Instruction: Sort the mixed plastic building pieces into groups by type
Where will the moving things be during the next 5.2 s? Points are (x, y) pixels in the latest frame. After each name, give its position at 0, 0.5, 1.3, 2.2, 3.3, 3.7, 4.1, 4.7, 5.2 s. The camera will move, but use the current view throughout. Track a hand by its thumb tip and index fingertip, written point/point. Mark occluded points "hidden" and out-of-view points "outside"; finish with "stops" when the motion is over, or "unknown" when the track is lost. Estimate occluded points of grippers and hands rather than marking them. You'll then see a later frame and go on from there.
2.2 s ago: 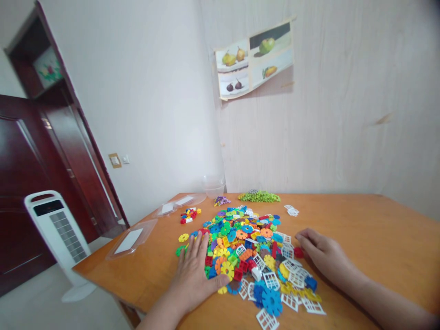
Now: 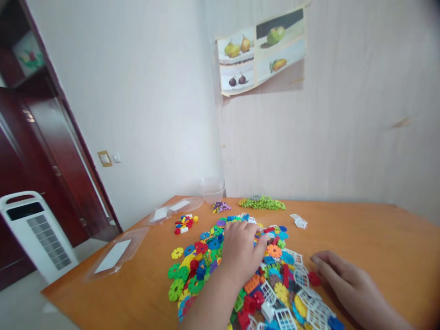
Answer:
white lattice window piece: (258, 263) (258, 263) (258, 263) (258, 263) (256, 260) (259, 249) (280, 219) (300, 220) (300, 220)
white lattice window piece: (244, 275) (244, 275) (244, 275) (244, 275) (252, 254) (255, 245) (252, 236) (248, 231) (248, 230)
left hand: (267, 237)/(263, 235) (258, 227)/(257, 229) (205, 201)/(222, 209) (251, 227)/(248, 225) unknown
right hand: (314, 262)/(311, 269) (316, 262)/(315, 267) (318, 259)/(317, 268) (318, 257)/(316, 267) (264, 262)/(266, 267) (264, 247)/(268, 254) (285, 219)/(287, 223) (306, 223)/(306, 218) (306, 225)/(302, 217)

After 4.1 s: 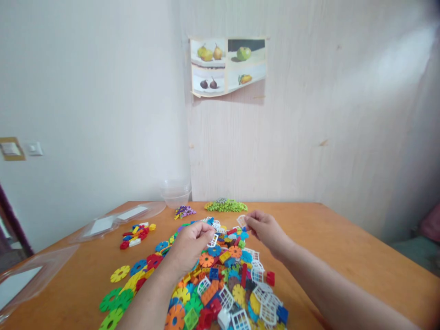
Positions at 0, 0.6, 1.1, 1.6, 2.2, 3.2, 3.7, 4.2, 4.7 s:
white lattice window piece: (242, 221) (259, 221) (259, 220) (261, 219) hidden hidden hidden hidden hidden
white lattice window piece: (213, 240) (210, 235) (210, 235) (216, 235) (257, 219) (254, 218) (262, 222) hidden hidden
long thin red brick: hidden hidden hidden hidden hidden hidden (232, 232) (228, 226) (205, 236)
left hand: (216, 231)/(215, 237) (212, 230)/(211, 231) (210, 232)/(211, 227) (214, 241)/(215, 223) (208, 226)/(205, 221) (201, 235)/(199, 231) (211, 247)/(212, 242) (186, 221)/(188, 223) (207, 235)/(207, 232)
right hand: (246, 220)/(248, 224) (264, 223)/(264, 219) (264, 225)/(261, 218) (238, 227)/(235, 227) (259, 219)/(259, 220) (253, 226)/(250, 220) (239, 234)/(231, 230) (232, 229)/(230, 230) (209, 236)/(209, 237)

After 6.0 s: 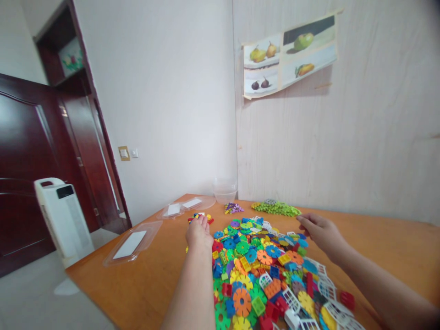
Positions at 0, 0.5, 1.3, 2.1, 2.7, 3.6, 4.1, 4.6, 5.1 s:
blue snowflake disc: hidden hidden hidden (279, 226) (356, 264) hidden hidden hidden hidden
left hand: (201, 217)/(199, 213) (247, 220)/(247, 220) (264, 235)/(266, 235) (264, 235)/(266, 235) (265, 233)/(265, 232) (266, 227)/(263, 227) (276, 245)/(275, 246) (271, 249)/(274, 251) (272, 246)/(272, 248)
right hand: (297, 218)/(298, 223) (286, 233)/(285, 236) (276, 253)/(272, 251) (283, 224)/(284, 230) (357, 258)/(362, 270) (363, 283)/(358, 285) (348, 281)/(341, 285) (346, 298)/(341, 295) (340, 290)/(339, 298)

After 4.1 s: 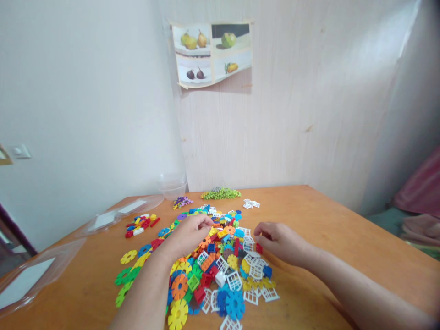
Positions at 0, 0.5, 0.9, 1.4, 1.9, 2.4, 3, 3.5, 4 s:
white lattice window piece: (248, 245) (248, 245) (248, 244) (258, 205) (250, 204) (251, 205) hidden hidden hidden
left hand: (211, 228)/(213, 229) (208, 233)/(212, 234) (209, 230)/(211, 232) (202, 225)/(202, 229) (200, 225)/(200, 228) (202, 228)/(202, 229) stops
right hand: (260, 238)/(257, 242) (258, 250)/(256, 250) (255, 246)/(255, 252) (263, 204)/(263, 207) (249, 201)/(250, 201) (244, 227)/(246, 227) (246, 240)/(243, 234) (249, 232)/(246, 228) (251, 236)/(249, 233)

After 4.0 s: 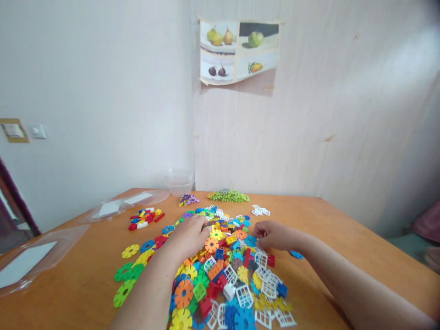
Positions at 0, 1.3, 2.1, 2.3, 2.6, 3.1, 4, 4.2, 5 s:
white lattice window piece: (261, 258) (261, 258) (262, 258) (262, 255) (261, 252) (259, 245) (261, 211) (260, 210) (264, 212)
left hand: (212, 228)/(209, 232) (217, 234)/(216, 229) (217, 235)/(215, 230) (217, 235)/(215, 230) (217, 235)/(215, 230) (216, 235)/(215, 229) (216, 235)/(214, 230) (216, 235)/(214, 229) (210, 234)/(214, 229)
right hand: (261, 245)/(258, 241) (252, 246)/(249, 242) (261, 260)/(259, 247) (259, 253)/(258, 245) (259, 249)/(261, 243) (261, 248)/(262, 245) (267, 214)/(266, 210) (266, 215)/(264, 209) (262, 257)/(256, 243)

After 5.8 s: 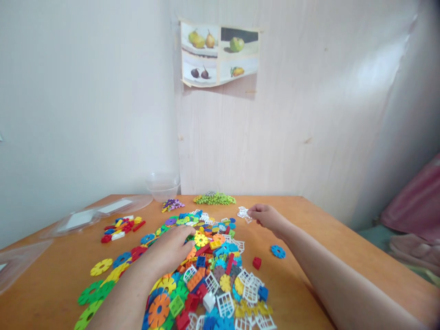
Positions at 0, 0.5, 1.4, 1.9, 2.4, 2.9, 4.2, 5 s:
white lattice window piece: (238, 246) (238, 246) (237, 243) (231, 241) (223, 239) (215, 238) (244, 214) hidden
white lattice window piece: hidden hidden hidden hidden hidden (212, 241) (209, 234) (238, 213)
left hand: (193, 242)/(197, 236) (194, 241)/(198, 237) (215, 246)/(215, 230) (210, 248)/(213, 251) (209, 242)/(213, 243) (213, 242)/(217, 238) (206, 232)/(210, 229) (207, 225)/(207, 219)
right hand: (249, 217)/(250, 218) (254, 219)/(254, 213) (236, 245)/(230, 240) (232, 249)/(229, 241) (224, 240)/(228, 238) (216, 236)/(221, 238) (248, 216)/(248, 214) (240, 216)/(242, 216)

